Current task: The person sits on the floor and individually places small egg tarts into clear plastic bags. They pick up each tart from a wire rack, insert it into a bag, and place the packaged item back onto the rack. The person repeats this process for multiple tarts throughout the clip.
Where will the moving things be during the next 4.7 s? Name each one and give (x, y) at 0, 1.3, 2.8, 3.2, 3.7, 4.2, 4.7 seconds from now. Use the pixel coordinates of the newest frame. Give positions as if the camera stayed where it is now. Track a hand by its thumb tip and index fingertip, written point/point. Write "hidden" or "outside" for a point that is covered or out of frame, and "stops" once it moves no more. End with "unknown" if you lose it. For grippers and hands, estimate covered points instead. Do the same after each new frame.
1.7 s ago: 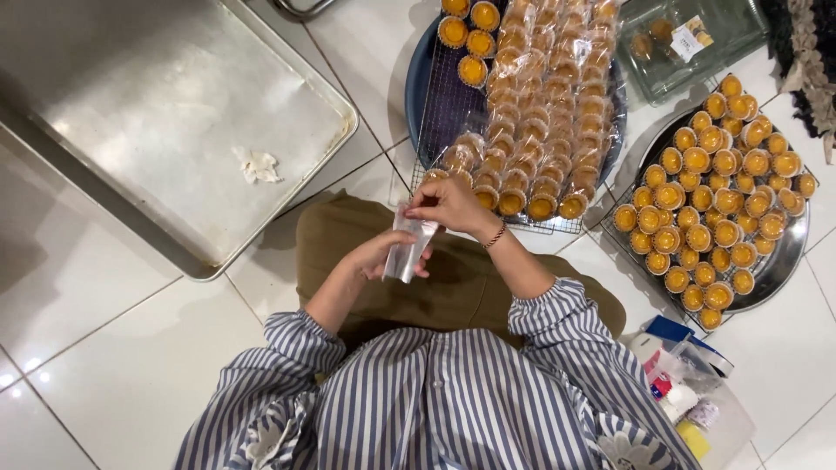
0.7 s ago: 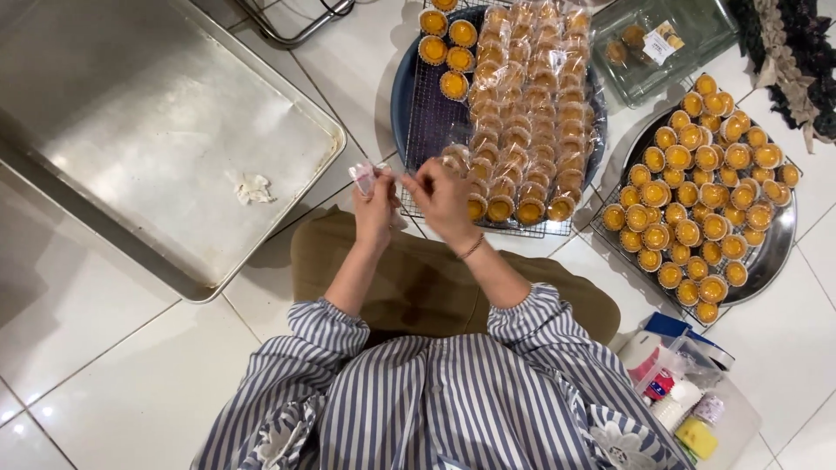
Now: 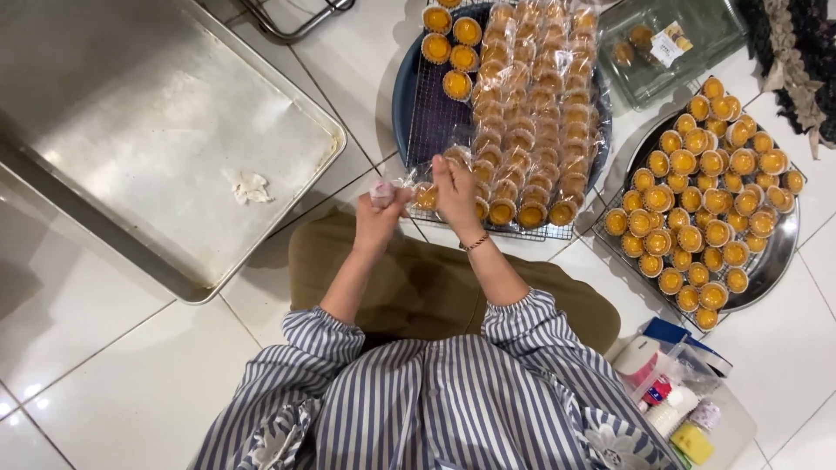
stack of clear plastic bags: (383, 195) (324, 180) (365, 192) (385, 163) (443, 140) (401, 128) (409, 140)
egg tart: (457, 85) (441, 86) (407, 152) (457, 89) (457, 121) (459, 128) (459, 128)
clear plastic bag: (413, 181) (373, 165) (405, 150) (460, 87) (458, 118) (459, 125) (459, 125)
left hand: (411, 192)/(408, 206) (347, 165)/(349, 175) (383, 167)/(379, 161) (406, 159)/(406, 156) (445, 152)/(446, 151) (382, 97)/(412, 103) (416, 136)/(428, 137)
right hand: (437, 161)/(437, 189) (432, 99)/(450, 69) (432, 126)/(424, 136) (466, 68)/(464, 77) (457, 96)/(458, 108) (413, 92)/(410, 73) (405, 100)/(398, 100)

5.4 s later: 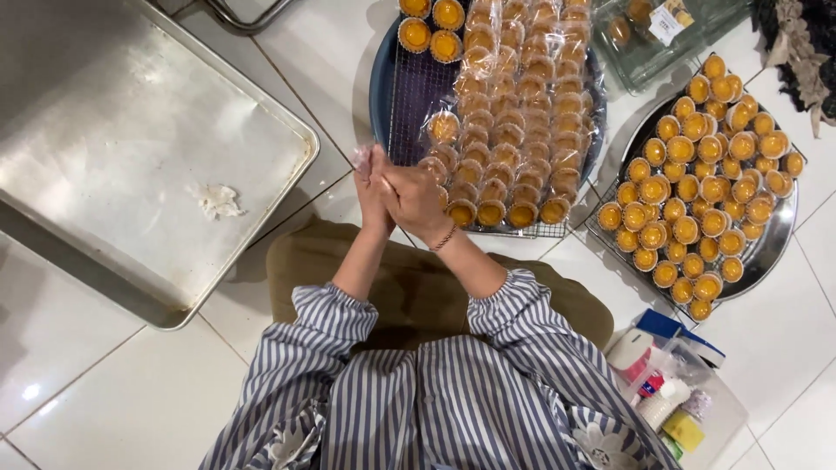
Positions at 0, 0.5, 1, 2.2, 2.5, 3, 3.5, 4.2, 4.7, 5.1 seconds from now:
stack of clear plastic bags: (364, 163) (357, 156) (328, 181) (365, 189) (348, 171) (311, 176) (303, 172) (325, 204) stops
egg tart: (445, 46) (445, 46) (443, 47) (412, 88) (412, 88) (416, 83) (385, 138) (380, 167) (372, 174) (367, 182)
clear plastic bag: (379, 172) (387, 142) (347, 170) (390, 189) (387, 167) (365, 150) (361, 154) (377, 165) (372, 170) (368, 177)
left hand: (379, 152)/(383, 153) (377, 150)/(378, 170) (354, 172)/(360, 182) (388, 173)/(385, 191) (374, 163)/(376, 179) (335, 163)/(342, 170) (333, 157)/(335, 164) (335, 174)/(348, 170) (333, 176)/(349, 167) (330, 179)/(345, 166)
right hand: (394, 145)/(395, 155) (399, 95)/(406, 109) (433, 68)/(451, 39) (385, 147)/(392, 176) (395, 136)/(403, 169) (400, 106)/(422, 55) (388, 153)/(374, 124) (392, 149)/(388, 143) (385, 147)/(375, 145) (378, 160)/(382, 166)

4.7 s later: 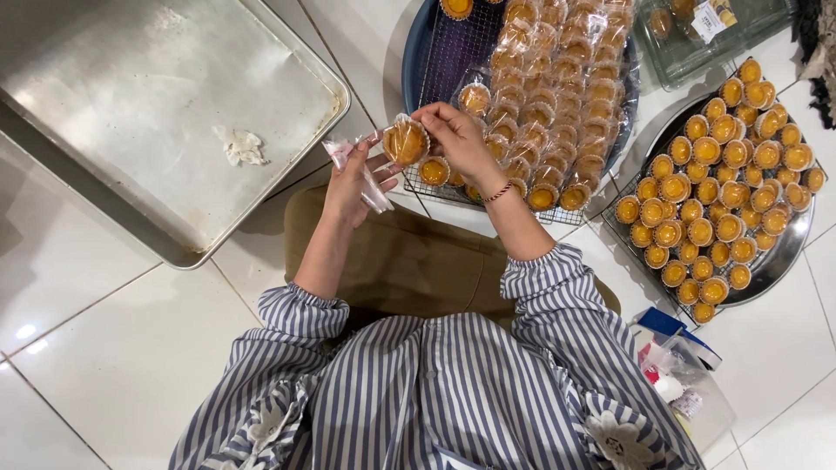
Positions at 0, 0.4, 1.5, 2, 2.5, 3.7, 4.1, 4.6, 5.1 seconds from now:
stack of clear plastic bags: (355, 171) (353, 173) (458, 79) (458, 94) (399, 96) (438, 103) (430, 100) (426, 104) (418, 98)
egg tart: (474, 99) (474, 99) (474, 99) (474, 99) (474, 99) (474, 99) (475, 64) hidden hidden
egg tart: (405, 141) (400, 148) (490, 22) (478, 66) (476, 77) (475, 81) (479, 46) hidden hidden
clear plastic bag: (474, 97) (474, 97) (474, 97) (474, 97) (474, 97) (474, 97) (475, 61) hidden hidden
clear plastic bag: (404, 138) (400, 144) (493, 20) (479, 62) (476, 74) (475, 79) (480, 44) hidden hidden
left hand: (365, 140)/(379, 134) (363, 142)/(377, 132) (464, 89)/(451, 93) (470, 106)/(468, 87) (424, 103)/(425, 95) (449, 114)/(450, 101) (443, 109)/(443, 103) (439, 112)/(433, 111) (434, 110)/(428, 109)
right hand: (422, 115)/(412, 112) (414, 127)/(417, 133) (502, 7)/(511, 11) (488, 49)/(486, 54) (481, 17)/outside (472, 85)/(477, 85) (480, 49)/(488, 42) unknown

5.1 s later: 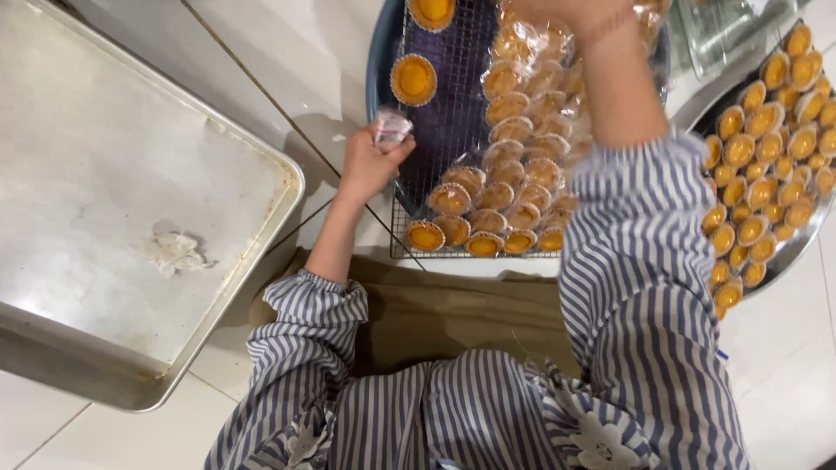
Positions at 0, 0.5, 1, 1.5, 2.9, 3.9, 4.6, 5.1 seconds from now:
stack of clear plastic bags: (391, 129) (410, 183) (413, 190) (413, 184) (402, 174) (371, 177) (351, 196) (309, 199)
wrapped egg tart: (425, 236) (425, 236) (425, 236) (430, 217) hidden hidden hidden hidden
wrapped egg tart: (453, 230) (453, 230) (462, 206) hidden hidden hidden hidden hidden
wrapped egg tart: (449, 198) (453, 192) (453, 175) hidden hidden hidden hidden hidden
clear plastic bag: hidden hidden hidden hidden (404, 145) (397, 161) (393, 181) (369, 165)
left hand: (414, 145)/(404, 139) (424, 213)/(413, 197) (424, 217)/(422, 208) (427, 207)/(428, 197) (425, 181)/(431, 152) (362, 152)/(394, 140) (381, 186)/(383, 198) (338, 179)/(345, 188)

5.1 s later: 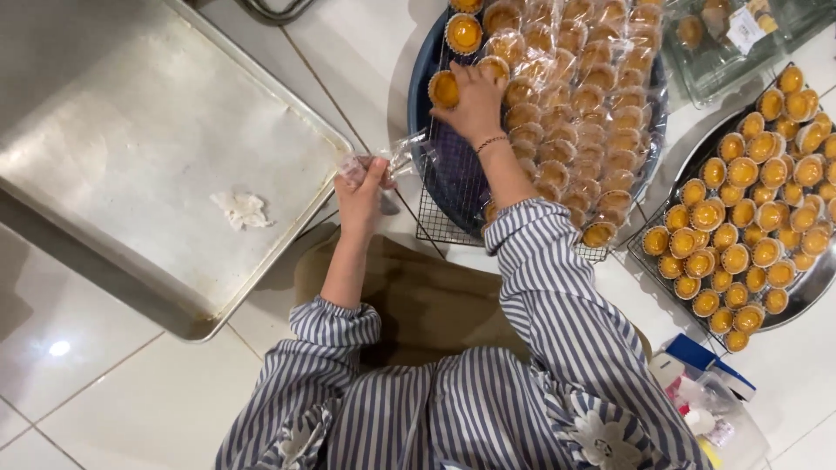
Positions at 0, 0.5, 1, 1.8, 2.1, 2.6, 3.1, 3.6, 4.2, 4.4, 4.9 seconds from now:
stack of clear plastic bags: (358, 174) (364, 180) (384, 198) (433, 188) (464, 142) (471, 141) (477, 141) (472, 157) (450, 238) (389, 221) (408, 207)
egg tart: (444, 89) (449, 166) (432, 181) (493, 95) stops
clear plastic bag: (408, 155) (422, 162) (432, 179) (493, 93) stops
clear plastic bag: hidden hidden hidden hidden hidden hidden hidden hidden (474, 188) (468, 189) (437, 221)
left hand: (383, 159)/(387, 169) (395, 167)/(393, 172) (417, 179)/(410, 164) (449, 169)/(451, 157) (478, 129)/(469, 118) (486, 125)/(471, 111) (485, 124)/(471, 109) (473, 127)/(488, 124) (468, 232)/(475, 222) (412, 203)/(416, 192) (427, 197)/(435, 204)
right hand: (429, 112)/(453, 63) (461, 165)/(444, 134) (457, 157)/(442, 156) (494, 71)/(499, 69) (515, 35)/(517, 24) (501, 45)/(513, 26) (494, 65)/(519, 50) (482, 110)/(480, 74) (479, 163)/(468, 155) (483, 168)/(485, 162) (433, 201)/(439, 211)

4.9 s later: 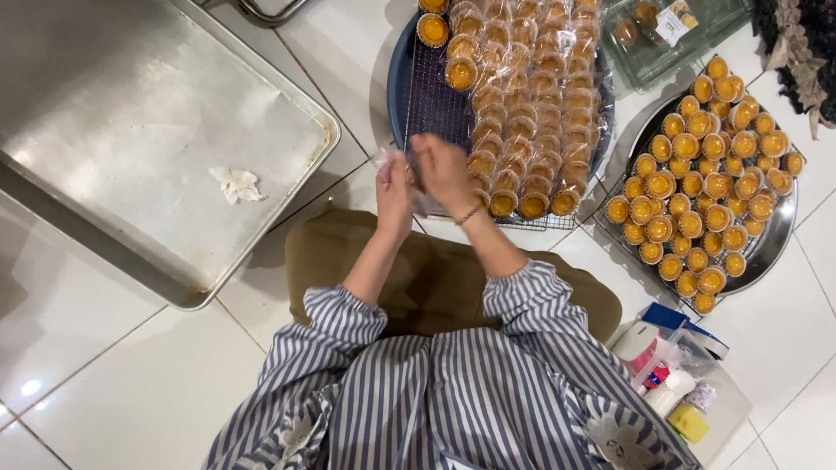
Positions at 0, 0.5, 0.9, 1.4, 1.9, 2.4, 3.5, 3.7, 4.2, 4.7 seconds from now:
stack of clear plastic bags: (389, 167) (379, 154) (370, 133) (371, 124) (362, 122) (363, 120) (376, 129) (382, 133) (398, 142) (407, 154)
egg tart: (432, 30) (432, 30) (432, 30) (432, 30) (437, 35) (435, 56) (413, 113) (416, 116) (453, 88) (453, 80)
clear plastic bag: (415, 176) (417, 132) (403, 127) (399, 111) (408, 104) (407, 102) (412, 110) (415, 113) (454, 84) (452, 77)
left hand: (405, 156)/(413, 166) (406, 144)/(401, 150) (398, 129)/(391, 131) (400, 128)/(396, 123) (385, 114)/(380, 114) (387, 110)/(384, 110) (401, 115)/(397, 107) (403, 116)/(400, 105) (401, 125)/(420, 129) (415, 153)/(428, 140)
right hand: (410, 151)/(417, 165) (437, 107)/(429, 121) (421, 93)/(415, 105) (410, 101)/(418, 119) (415, 48)/(446, 14) (427, 79)/(433, 41) (423, 94)/(420, 102) (431, 98)/(425, 104) (447, 74)/(453, 53) (398, 109)/(397, 110)

